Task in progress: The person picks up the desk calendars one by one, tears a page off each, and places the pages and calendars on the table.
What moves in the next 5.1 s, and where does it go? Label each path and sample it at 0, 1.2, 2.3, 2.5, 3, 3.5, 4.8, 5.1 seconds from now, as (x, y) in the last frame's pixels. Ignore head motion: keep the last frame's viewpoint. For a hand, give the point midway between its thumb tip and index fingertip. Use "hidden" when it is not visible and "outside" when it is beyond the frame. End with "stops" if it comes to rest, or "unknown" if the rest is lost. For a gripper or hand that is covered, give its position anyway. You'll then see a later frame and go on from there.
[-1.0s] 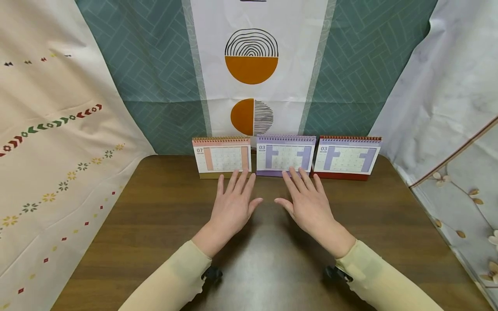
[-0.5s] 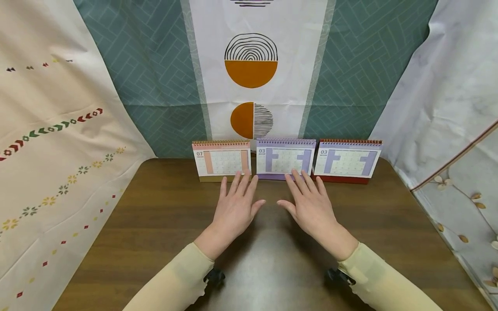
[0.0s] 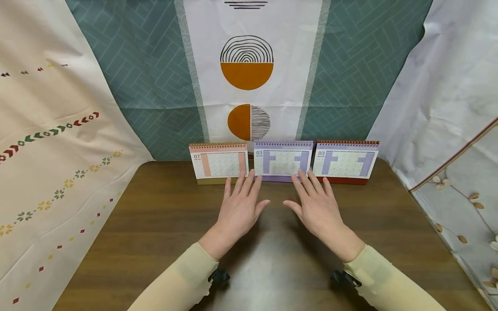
left hand: (262, 189) (279, 186) (290, 184) (295, 183) (308, 180) (315, 179) unknown
right hand: (287, 190) (308, 187) (328, 184) (333, 182) (344, 180) (353, 177) (368, 171) (371, 168)

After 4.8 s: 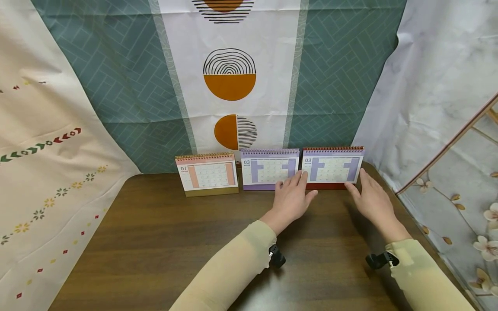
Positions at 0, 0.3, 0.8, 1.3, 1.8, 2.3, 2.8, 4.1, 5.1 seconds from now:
desk calendar with red base: (331, 168) (331, 168) (331, 168) (333, 168) (333, 170) (337, 173) (339, 183) (314, 191) (278, 183)
purple and white March calendar page: (331, 167) (331, 167) (331, 167) (333, 167) (333, 169) (337, 170) (339, 180) (314, 188) (278, 179)
right hand: (354, 176) (356, 172) (357, 170) (356, 169) (357, 176) (359, 184) (361, 192) (337, 199) (304, 186)

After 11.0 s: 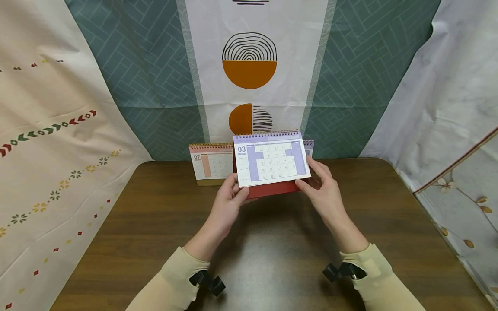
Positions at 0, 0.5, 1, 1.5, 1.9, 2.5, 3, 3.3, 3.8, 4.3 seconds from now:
desk calendar with red base: (272, 164) (271, 165) (272, 166) (272, 167) (273, 167) (273, 169) (276, 170) (278, 171) (283, 177) (284, 179)
purple and white March calendar page: (272, 159) (271, 160) (273, 161) (274, 162) (275, 162) (273, 157) (275, 152) (278, 150) (283, 157) (285, 159)
left hand: (247, 183) (249, 180) (249, 182) (249, 182) (249, 182) (250, 183) (252, 184) (254, 186) (260, 193) (263, 195)
right hand: (299, 169) (294, 175) (292, 174) (294, 171) (296, 171) (304, 163) (289, 162) (279, 161) (281, 165) (282, 168)

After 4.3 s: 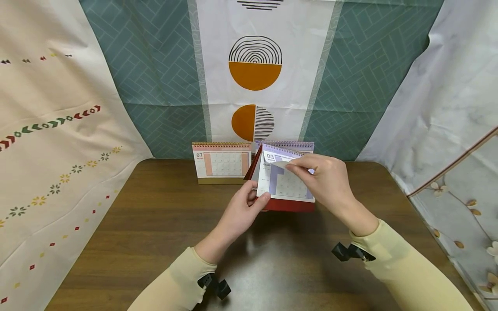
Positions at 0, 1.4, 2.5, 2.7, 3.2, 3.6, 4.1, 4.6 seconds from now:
desk calendar with red base: (287, 178) (286, 179) (290, 185) (291, 184) (295, 183) (294, 187) (289, 184) (288, 184)
purple and white March calendar page: (289, 159) (304, 166) (338, 156) (345, 153) (373, 148) (384, 156) (398, 166) (393, 180)
left hand: (267, 193) (260, 192) (261, 196) (262, 196) (261, 196) (257, 197) stops
right hand: (286, 168) (305, 151) (345, 125) (359, 122) (401, 122) unknown

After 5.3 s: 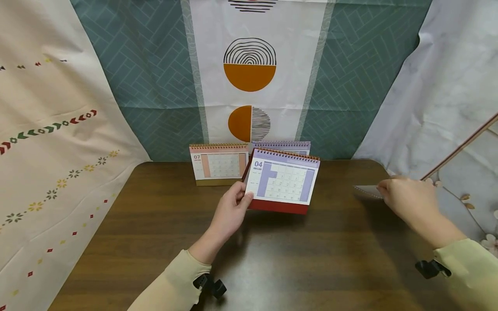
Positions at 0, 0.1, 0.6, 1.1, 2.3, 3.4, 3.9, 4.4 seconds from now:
desk calendar with red base: (282, 181) (282, 180) (282, 181) (283, 180) (304, 181) (325, 180) (340, 181) (349, 179)
purple and white March calendar page: (375, 191) (374, 193) (387, 207) (391, 217) (395, 218) stops
left hand: (250, 195) (250, 195) (250, 195) (252, 195) (274, 194) (292, 188) (306, 187) (317, 188)
right hand: (385, 193) (385, 196) (374, 212) (369, 226) (338, 202) (341, 199) (358, 200) (371, 196)

